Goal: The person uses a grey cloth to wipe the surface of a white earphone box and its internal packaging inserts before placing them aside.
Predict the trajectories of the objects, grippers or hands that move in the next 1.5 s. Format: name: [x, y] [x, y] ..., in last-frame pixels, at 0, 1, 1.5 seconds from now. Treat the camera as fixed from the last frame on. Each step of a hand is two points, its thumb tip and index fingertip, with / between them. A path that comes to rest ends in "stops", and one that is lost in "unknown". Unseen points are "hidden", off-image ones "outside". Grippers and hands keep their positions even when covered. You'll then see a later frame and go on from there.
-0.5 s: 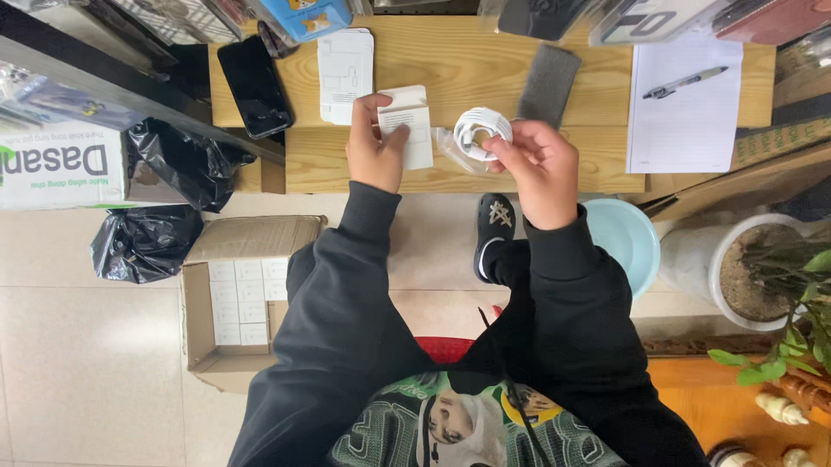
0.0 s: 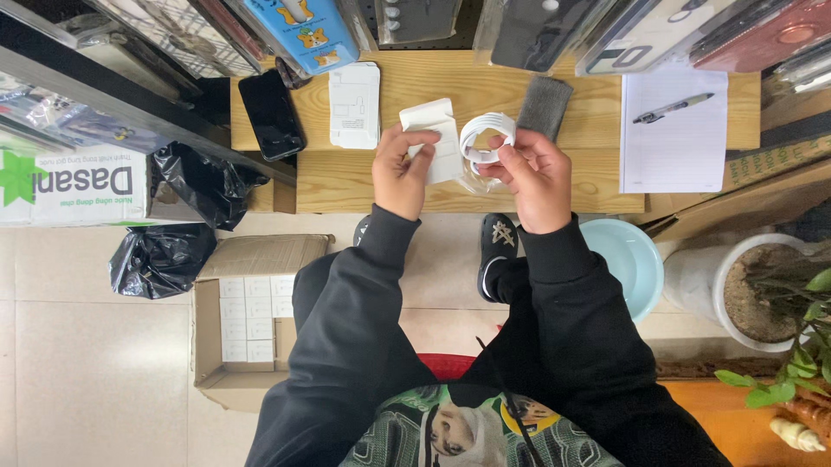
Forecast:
white earphone box: [432, 140] [411, 140] [414, 142]
coiled white cable: [487, 137] [510, 160] [520, 178]
right hand: [503, 148]/[503, 137] [495, 163]/[481, 154] [506, 170]/[493, 151]

